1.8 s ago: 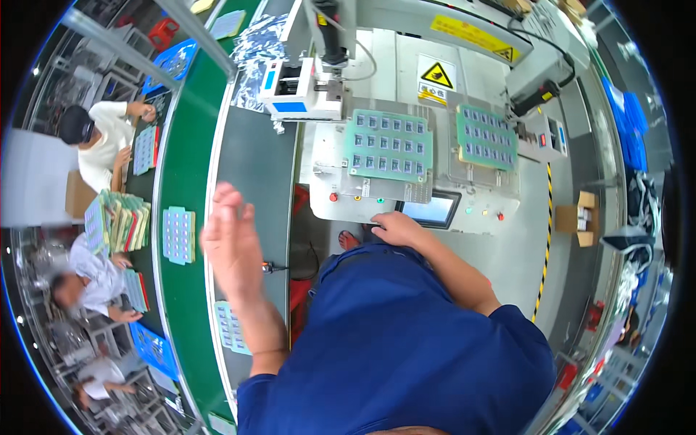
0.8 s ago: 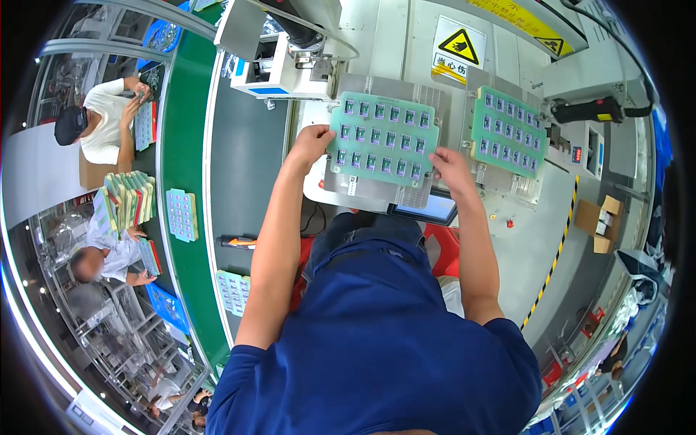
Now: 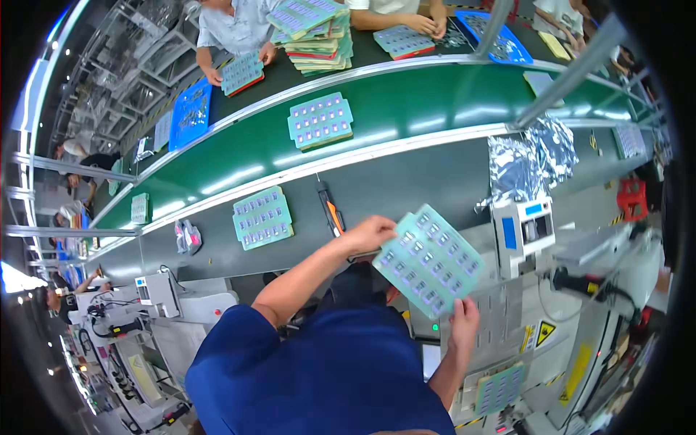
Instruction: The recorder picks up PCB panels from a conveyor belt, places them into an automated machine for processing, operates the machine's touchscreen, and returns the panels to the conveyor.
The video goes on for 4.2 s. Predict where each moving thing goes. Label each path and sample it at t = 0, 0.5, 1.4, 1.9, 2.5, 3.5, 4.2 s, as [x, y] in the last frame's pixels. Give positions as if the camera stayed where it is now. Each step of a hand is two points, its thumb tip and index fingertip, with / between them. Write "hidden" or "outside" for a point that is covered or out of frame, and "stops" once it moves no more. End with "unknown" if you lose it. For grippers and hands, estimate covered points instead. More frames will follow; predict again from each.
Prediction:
green PCB panel tray: [428, 261] [404, 117] [360, 119] stops
green PCB panel tray: [241, 73] [241, 73] [241, 73] [281, 220] [273, 220] [396, 208] [393, 200]
left hand: [397, 235]/[399, 234] [379, 122]/[380, 124] [309, 218]/[312, 214] [235, 230]/[238, 229] [238, 228]/[242, 227] [403, 177]/[406, 176] [362, 215]/[365, 212]
right hand: [457, 300]/[455, 295] [444, 123]/[441, 124] [364, 172]/[362, 169] [293, 204]/[297, 201] [294, 208]/[293, 208] [390, 244]/[391, 243] [422, 198]/[421, 195]

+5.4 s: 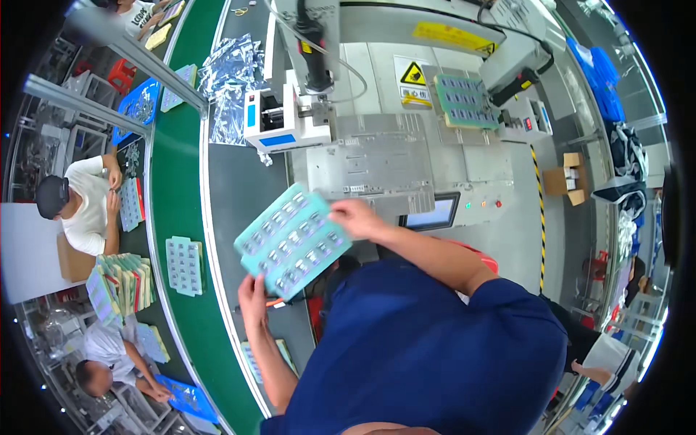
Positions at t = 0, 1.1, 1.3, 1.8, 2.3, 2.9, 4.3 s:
green PCB panel tray: [294, 240] [376, 161] [375, 162] [375, 165] [381, 162] stops
left hand: [262, 275]/[266, 278] [338, 165]/[339, 167] [337, 167]/[337, 169] [334, 172]/[325, 169] [322, 180]/[318, 172] [348, 143]/[337, 145] [358, 142]/[342, 135]
right hand: [328, 216]/[328, 214] [414, 162]/[413, 164] [414, 162]/[414, 166] [415, 165]/[416, 160] [399, 153]/[390, 141] [364, 153]/[357, 141] [378, 161]/[370, 148]

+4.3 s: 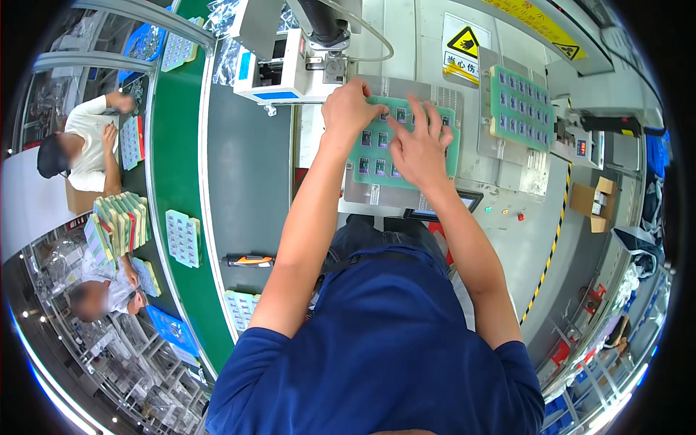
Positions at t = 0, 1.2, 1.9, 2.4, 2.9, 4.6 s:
left hand: [381, 111]/[363, 99] [394, 109]/[388, 99] [411, 112]/[401, 99] [419, 115]/[411, 101] [419, 119]/[427, 120] [432, 138]/[431, 124]
right hand: [400, 142]/[394, 123] [405, 139]/[407, 123] [423, 143]/[422, 129] [437, 146]/[436, 132] [451, 141]/[450, 128] [445, 166]/[444, 153]

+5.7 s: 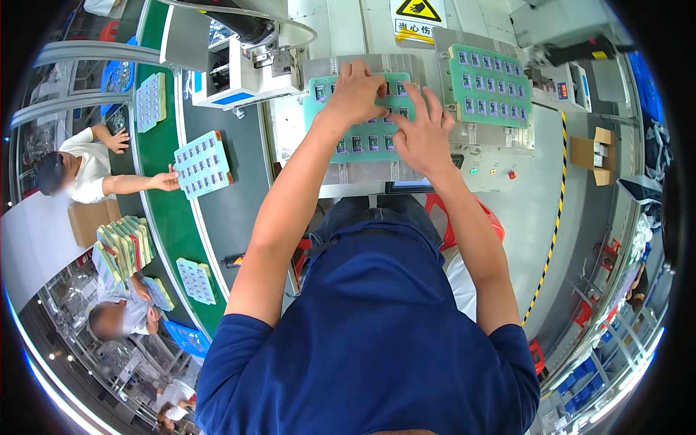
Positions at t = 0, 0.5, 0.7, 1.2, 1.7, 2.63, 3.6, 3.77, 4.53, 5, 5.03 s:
left hand: [382, 113]/[378, 95] [380, 106]/[378, 91] [368, 109]/[364, 95] [366, 117]/[364, 101] [369, 116]/[366, 98] [345, 116]/[338, 99] [332, 114]/[320, 100] [337, 119]/[324, 101] [324, 122]/[308, 105] [320, 118]/[303, 106] [319, 124]/[304, 110]
right hand: [403, 133]/[395, 122] [404, 141]/[394, 124] [402, 136]/[392, 119] [393, 132]/[384, 122] [391, 131]/[383, 123] [380, 136]/[370, 122] [370, 133]/[363, 121] [363, 134]/[351, 119] [344, 142]/[337, 124] [344, 154]/[333, 135] [345, 157]/[334, 139]

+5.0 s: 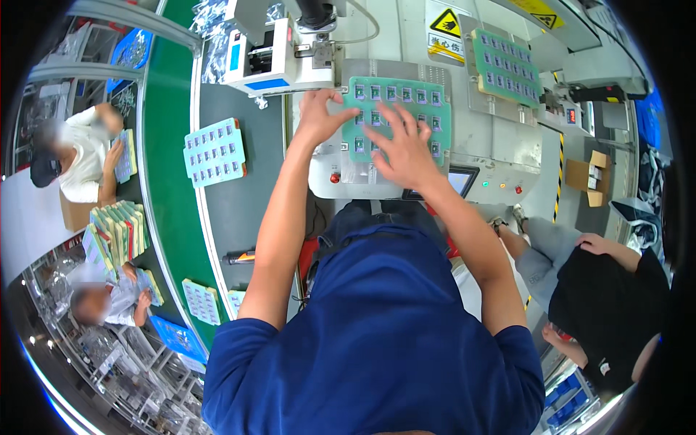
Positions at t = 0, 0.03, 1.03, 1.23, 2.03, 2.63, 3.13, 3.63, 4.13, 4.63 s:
left hand: [354, 116]/[337, 101] [354, 121]/[339, 105] [340, 132]/[327, 118] [349, 140]/[331, 127] [366, 146]/[361, 131] [364, 144]/[363, 132] [362, 143]/[360, 132] [366, 143]/[365, 135] [368, 142]/[364, 131] [387, 148]/[383, 136]
right hand: [379, 153]/[370, 133] [379, 157]/[371, 137] [366, 175]/[363, 152] [369, 182]/[368, 159] [393, 174]/[388, 154] [383, 167]/[383, 149] [383, 162]/[381, 147] [402, 163]/[391, 143] [395, 173]/[386, 156] [409, 174]/[403, 155]

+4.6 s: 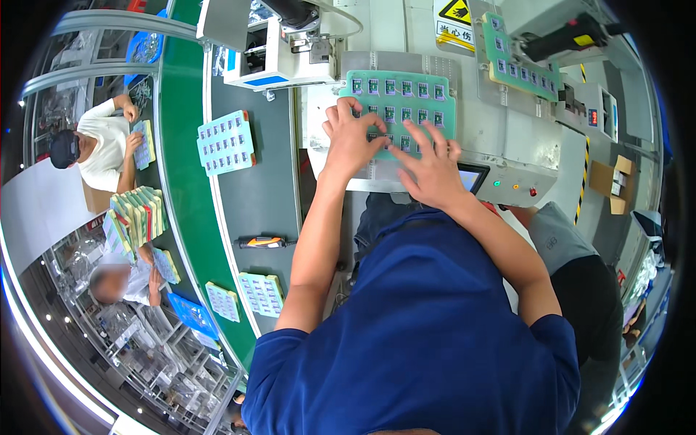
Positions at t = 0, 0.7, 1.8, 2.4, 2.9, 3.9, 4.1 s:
left hand: [385, 144]/[380, 131] [372, 130]/[359, 119] [396, 139]/[394, 131] [395, 138]/[393, 132] [402, 147]/[400, 136] [425, 143]/[418, 133] [424, 141]/[415, 130]
right hand: [406, 171]/[399, 151] [393, 161]/[397, 145] [415, 172]/[413, 154] [406, 163]/[408, 149] [445, 164]/[440, 144] [445, 173]/[440, 157] [445, 174]/[442, 159]

